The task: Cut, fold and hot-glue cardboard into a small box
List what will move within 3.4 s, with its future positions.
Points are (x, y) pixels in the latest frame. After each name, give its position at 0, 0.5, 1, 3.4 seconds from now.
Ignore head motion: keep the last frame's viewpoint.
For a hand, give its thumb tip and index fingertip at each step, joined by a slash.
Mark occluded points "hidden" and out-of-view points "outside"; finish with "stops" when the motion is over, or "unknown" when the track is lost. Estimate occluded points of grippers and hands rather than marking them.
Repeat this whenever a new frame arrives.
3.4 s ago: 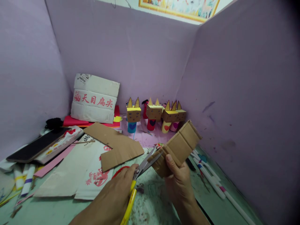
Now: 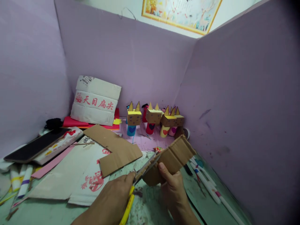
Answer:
cardboard strip with red-printed back: (170, 161) (169, 161) (163, 165) (161, 167)
left hand: (129, 190)/(138, 180) (120, 194)/(135, 179) unknown
right hand: (160, 161)/(163, 151) (160, 163)/(166, 149) (155, 165)/(156, 153) (157, 164)/(159, 153)

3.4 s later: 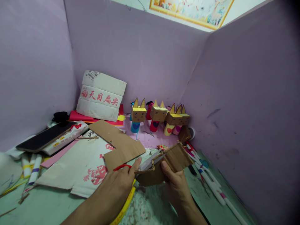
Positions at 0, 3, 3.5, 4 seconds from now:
cardboard strip with red-printed back: (165, 165) (161, 170) (162, 172) (163, 175)

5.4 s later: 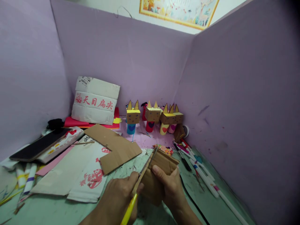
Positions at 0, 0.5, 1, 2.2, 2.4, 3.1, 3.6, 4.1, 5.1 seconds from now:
red and yellow handled scissors: (136, 191) (128, 186) hidden (77, 164) stops
cardboard strip with red-printed back: (157, 175) (152, 177) (146, 184) (145, 174) (146, 171) (149, 185) (139, 178) (151, 181) (140, 176)
cardboard strip with plain white back: (119, 157) (119, 157) (119, 157) (123, 154) (122, 157) (141, 169) (142, 170) (147, 184) (137, 176)
left hand: (137, 187)/(140, 185) (141, 177)/(144, 186) unknown
right hand: (153, 166)/(153, 150) (146, 162)/(149, 153) (143, 164)/(142, 156) (147, 174)/(146, 157) (150, 170)/(149, 155) (141, 170)/(143, 153) (142, 165)/(141, 155) (153, 156)/(149, 154) unknown

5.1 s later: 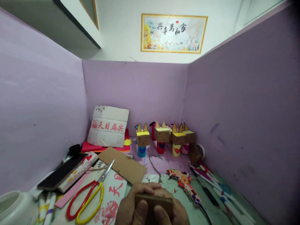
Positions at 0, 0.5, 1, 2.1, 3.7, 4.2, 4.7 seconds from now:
red and yellow handled scissors: (91, 194) (91, 194) (91, 194) (91, 194) (113, 199) (119, 207) (126, 215)
cardboard strip with red-printed back: (157, 211) (148, 206) outside (158, 179) (170, 204) (171, 212) (171, 217)
cardboard strip with plain white back: (153, 210) (147, 202) (141, 219) (157, 177) (169, 204) (170, 212) (170, 217)

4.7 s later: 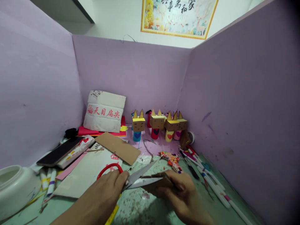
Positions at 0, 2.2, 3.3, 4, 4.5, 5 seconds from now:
red and yellow handled scissors: (121, 184) (107, 181) hidden (90, 171) stops
cardboard strip with red-printed back: (158, 184) (153, 181) (136, 183) (142, 190) (137, 195) (141, 183)
cardboard strip with plain white back: (157, 184) (152, 182) hidden hidden hidden (129, 187)
left hand: (111, 189)/(129, 175) (109, 182)/(112, 179) unknown
right hand: (158, 187)/(160, 195) (154, 181)/(153, 183) (138, 204)/(134, 198) (144, 169)/(139, 168) (144, 162)/(138, 167) (142, 166)/(141, 167)

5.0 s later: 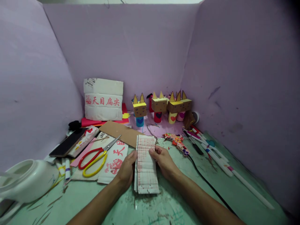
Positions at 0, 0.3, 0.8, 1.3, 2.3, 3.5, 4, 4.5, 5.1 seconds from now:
cardboard strip with red-printed back: (147, 164) (156, 158) (163, 166) (163, 166) (163, 166) (163, 166) (163, 166) (163, 166) hidden
cardboard strip with plain white back: (136, 167) (139, 158) (140, 162) (145, 160) (151, 185) (144, 168) (147, 169) (146, 168) (158, 167)
left hand: (143, 151)/(146, 152) (142, 151)/(143, 150) (138, 152)/(139, 151) (143, 157)/(143, 153) (142, 165)/(145, 158) (138, 157)/(137, 151) (140, 158)/(137, 154) (139, 157)/(136, 153) (143, 169)/(146, 153)
right hand: (147, 149)/(146, 149) (156, 143)/(155, 144) (159, 149)/(157, 143) (150, 158)/(148, 155) (151, 167)/(148, 157) (169, 157)/(165, 153) unknown

